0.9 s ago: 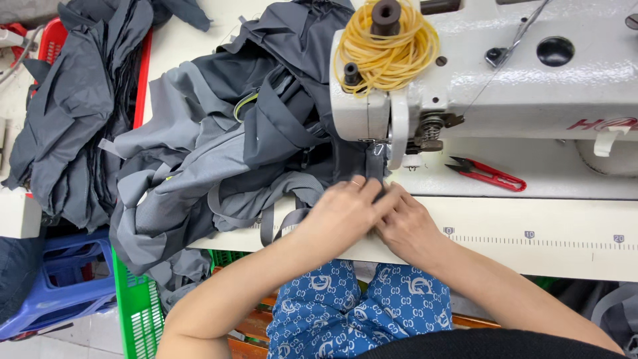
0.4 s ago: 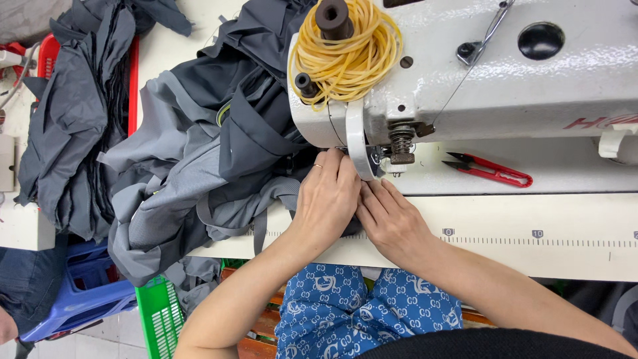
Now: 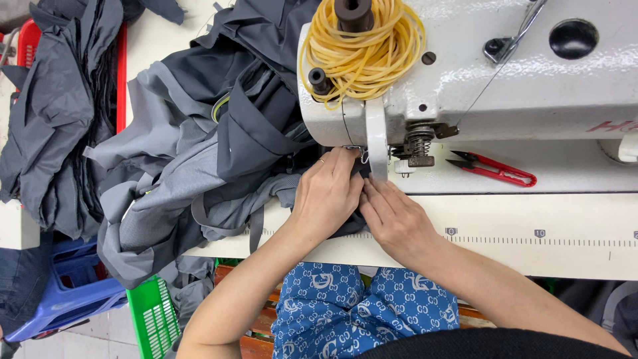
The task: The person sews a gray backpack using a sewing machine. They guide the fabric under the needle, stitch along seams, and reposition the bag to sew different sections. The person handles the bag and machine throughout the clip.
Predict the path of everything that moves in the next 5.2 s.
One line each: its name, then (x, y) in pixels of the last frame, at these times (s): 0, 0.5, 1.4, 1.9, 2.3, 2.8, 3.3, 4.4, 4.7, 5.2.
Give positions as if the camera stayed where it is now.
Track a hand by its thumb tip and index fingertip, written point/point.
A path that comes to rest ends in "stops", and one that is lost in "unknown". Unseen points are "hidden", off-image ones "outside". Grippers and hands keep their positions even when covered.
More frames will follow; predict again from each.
gray backpack: (217, 145) (219, 141) (255, 190) (243, 176) (218, 143) (223, 145) (217, 144) stops
left hand: (351, 169)/(356, 160) (361, 180)/(361, 176) (349, 164)/(354, 174) (361, 172)/(357, 173) (360, 183)/(369, 179) (360, 188)/(369, 168) (356, 178)/(362, 157) (354, 165)/(362, 165) stops
right hand: (366, 204)/(360, 197) (365, 214)/(360, 204) (377, 214)/(369, 192) (376, 217)/(367, 197) (365, 219)/(358, 204) (369, 218)/(354, 202) (356, 208)/(350, 193) (361, 203)/(355, 189) (361, 196)/(352, 183) (364, 193)/(358, 185)

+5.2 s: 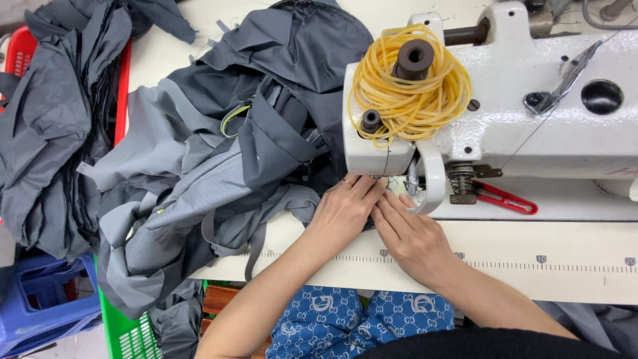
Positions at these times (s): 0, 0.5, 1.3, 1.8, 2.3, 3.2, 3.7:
gray backpack: (234, 160) (253, 170) (292, 207) (254, 181) (235, 167) (238, 180) (236, 185)
left hand: (371, 189)/(380, 187) (366, 190)/(363, 191) (382, 227)/(373, 210) (359, 244)/(362, 247) (360, 241)/(365, 246) (380, 253)/(377, 256) (376, 221)/(377, 216)
right hand: (380, 217)/(374, 209) (401, 212)/(397, 205) (395, 212)/(394, 203) (389, 212)/(384, 201) (379, 213)/(384, 202) (386, 215)/(380, 214) (386, 230)/(390, 235)

